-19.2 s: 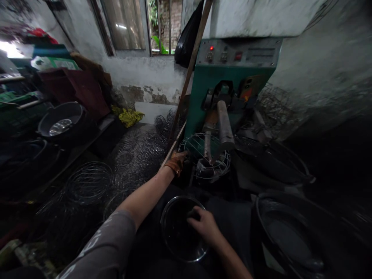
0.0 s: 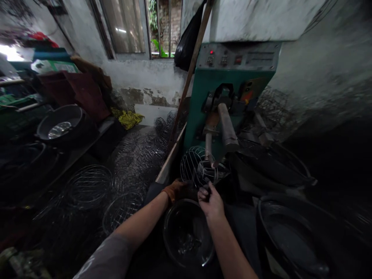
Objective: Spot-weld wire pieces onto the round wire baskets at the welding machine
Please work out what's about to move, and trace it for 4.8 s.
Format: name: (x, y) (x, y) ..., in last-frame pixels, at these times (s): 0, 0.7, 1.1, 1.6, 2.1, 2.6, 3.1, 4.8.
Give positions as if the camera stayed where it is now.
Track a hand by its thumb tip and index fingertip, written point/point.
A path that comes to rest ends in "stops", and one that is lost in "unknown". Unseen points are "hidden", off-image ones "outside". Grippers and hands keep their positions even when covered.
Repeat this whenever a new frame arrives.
round wire basket: (197, 167) (214, 178) (210, 175) stops
left hand: (191, 182)/(188, 184) (196, 181)/(198, 162) (195, 180)/(194, 165) (193, 177)/(193, 162) (194, 177)/(192, 161) (196, 178)/(193, 160) (198, 177)/(195, 161) (192, 177)/(193, 164)
right hand: (207, 178)/(208, 184) (216, 180)/(220, 186) (215, 172)/(219, 179) (214, 168)/(216, 173) (216, 170)/(219, 176) (220, 170)/(222, 176) (225, 174)/(230, 182) (210, 173)/(210, 174)

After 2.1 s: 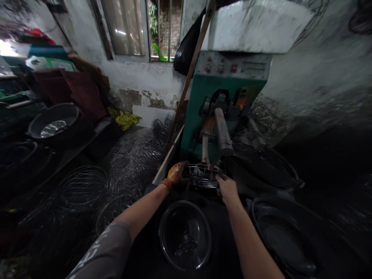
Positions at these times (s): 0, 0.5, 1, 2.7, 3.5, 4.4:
right hand: (213, 171)/(215, 177) (216, 171)/(218, 177) (221, 175)/(225, 183) (207, 174)/(206, 176) (214, 175)/(213, 178) (223, 176)/(221, 180)

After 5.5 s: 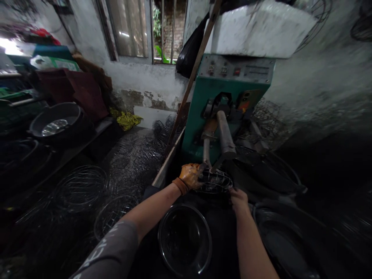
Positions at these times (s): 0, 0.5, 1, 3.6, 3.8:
round wire basket: (213, 181) (210, 179) (207, 178) stops
left hand: (204, 183)/(203, 165) (201, 183)/(196, 161) (192, 181)/(191, 167) (194, 183)/(188, 163) unknown
right hand: (226, 182)/(225, 188) (226, 188)/(226, 193) (211, 178)/(211, 180) (225, 185)/(224, 188) (204, 179)/(205, 179)

